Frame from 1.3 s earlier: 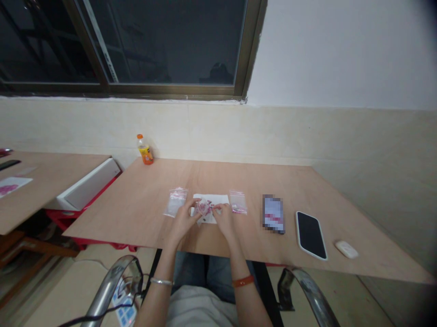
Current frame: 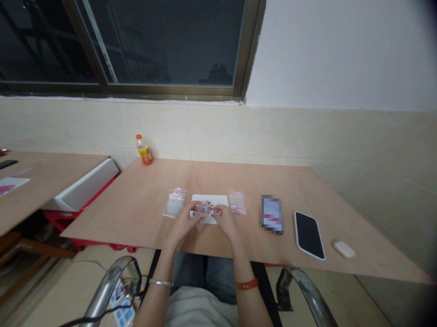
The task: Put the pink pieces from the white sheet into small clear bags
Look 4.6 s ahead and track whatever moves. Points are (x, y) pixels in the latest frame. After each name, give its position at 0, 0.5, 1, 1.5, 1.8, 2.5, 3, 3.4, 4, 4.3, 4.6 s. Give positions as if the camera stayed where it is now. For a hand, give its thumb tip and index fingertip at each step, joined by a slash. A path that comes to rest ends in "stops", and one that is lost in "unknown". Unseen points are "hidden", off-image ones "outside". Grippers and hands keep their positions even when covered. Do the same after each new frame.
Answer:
small clear zip bag: (202, 213) (200, 213) (199, 214) (202, 214) (201, 211) (212, 205) (209, 212) (206, 210) (207, 212) stops
left hand: (203, 215)/(204, 205) (201, 215)/(202, 204) (201, 215)/(201, 205) (204, 213)/(204, 207) (206, 212)/(204, 203) (204, 207)/(206, 210) (201, 202)/(203, 200) (199, 202)/(200, 205) (203, 203)/(204, 203) stops
right hand: (216, 214)/(212, 210) (213, 219)/(207, 213) (214, 206)/(212, 204) (204, 209)/(203, 205) (205, 208)/(202, 208) (223, 196)/(221, 198) (219, 199)/(219, 194) (213, 202)/(214, 193) (211, 201)/(208, 202) stops

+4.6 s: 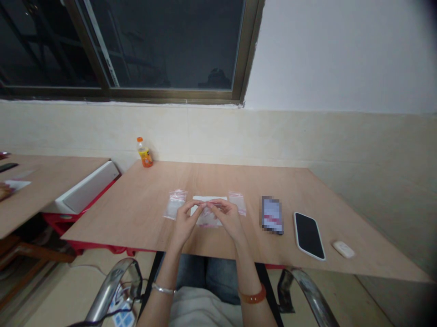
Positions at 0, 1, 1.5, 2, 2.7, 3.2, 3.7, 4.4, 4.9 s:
small clear zip bag: (208, 215) (207, 213) (205, 207) (206, 208) (204, 209) (207, 210) (213, 209) (236, 201) (236, 200)
right hand: (210, 205)/(208, 204) (202, 201)/(204, 203) (202, 200)/(201, 205) (203, 202)/(201, 206) (208, 201)/(203, 211) (212, 201)/(205, 209) (219, 200)/(213, 208) (240, 199)/(244, 194) (234, 207)/(235, 199)

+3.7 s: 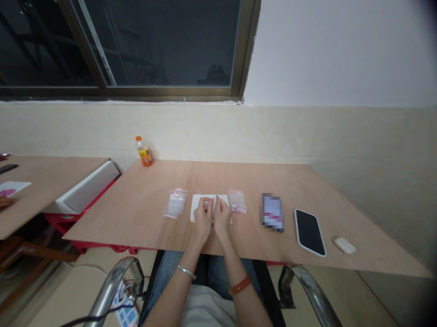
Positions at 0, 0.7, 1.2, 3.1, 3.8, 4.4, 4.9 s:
small clear zip bag: (212, 208) (235, 199) stops
small clear zip bag: hidden (176, 201) (176, 201) (178, 200) (193, 201) (202, 203) (202, 204)
right hand: (218, 198)/(212, 206) (240, 196)/(244, 192) (233, 205)/(235, 197) (226, 193)/(225, 188) (202, 203)/(201, 209) stops

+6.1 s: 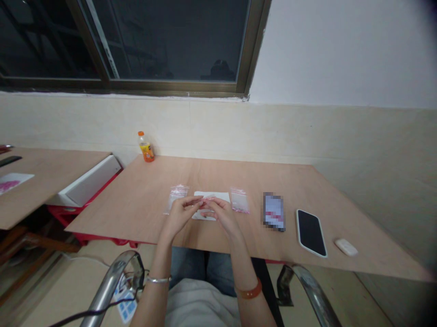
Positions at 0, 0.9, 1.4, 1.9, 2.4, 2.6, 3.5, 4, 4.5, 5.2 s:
small clear zip bag: (204, 204) (205, 202) (204, 200) (204, 201) (209, 196) (209, 200) (207, 211) (198, 203) (196, 202) (201, 206)
left hand: (202, 203)/(204, 199) (203, 199)/(208, 198) (202, 198)/(205, 197) (199, 201)/(207, 200) (206, 207)/(208, 200) (210, 215)/(209, 193) (214, 223)/(215, 201) (205, 208)/(201, 195) (203, 204)/(198, 193) (208, 213)/(206, 199)
right hand: (207, 201)/(203, 201) (206, 199)/(203, 202) (205, 198)/(202, 203) (204, 204)/(204, 211) (212, 205)/(212, 209) (217, 206)/(219, 210) (212, 214)/(211, 204) (220, 205)/(219, 200) (218, 210)/(216, 205) (221, 196)/(220, 192)

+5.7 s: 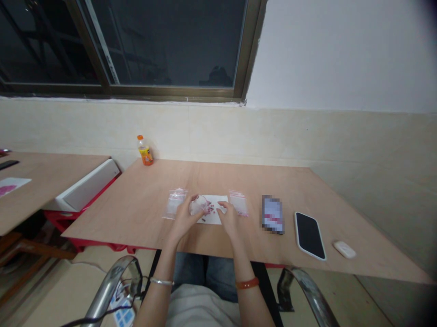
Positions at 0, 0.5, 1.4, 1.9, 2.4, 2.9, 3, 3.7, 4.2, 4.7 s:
small clear zip bag: (198, 206) (200, 208) (207, 211) (205, 210) (203, 209) (203, 212) (205, 213) (204, 212) stops
left hand: (205, 210)/(200, 197) (204, 207)/(200, 197) (212, 216)/(209, 202) (208, 213)/(205, 200) (207, 211)/(204, 199) (207, 212)/(206, 203) (209, 214)/(209, 205) (208, 215)/(208, 204) (205, 212)/(204, 201) (204, 212)/(202, 202)

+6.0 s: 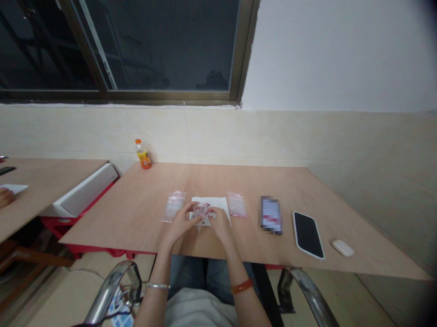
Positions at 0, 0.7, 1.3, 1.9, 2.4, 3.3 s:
right hand: (211, 215)/(207, 210) (216, 213)/(212, 209) (205, 206)/(203, 201) (206, 216)/(203, 213) (206, 218)/(203, 216) (209, 204)/(206, 205)

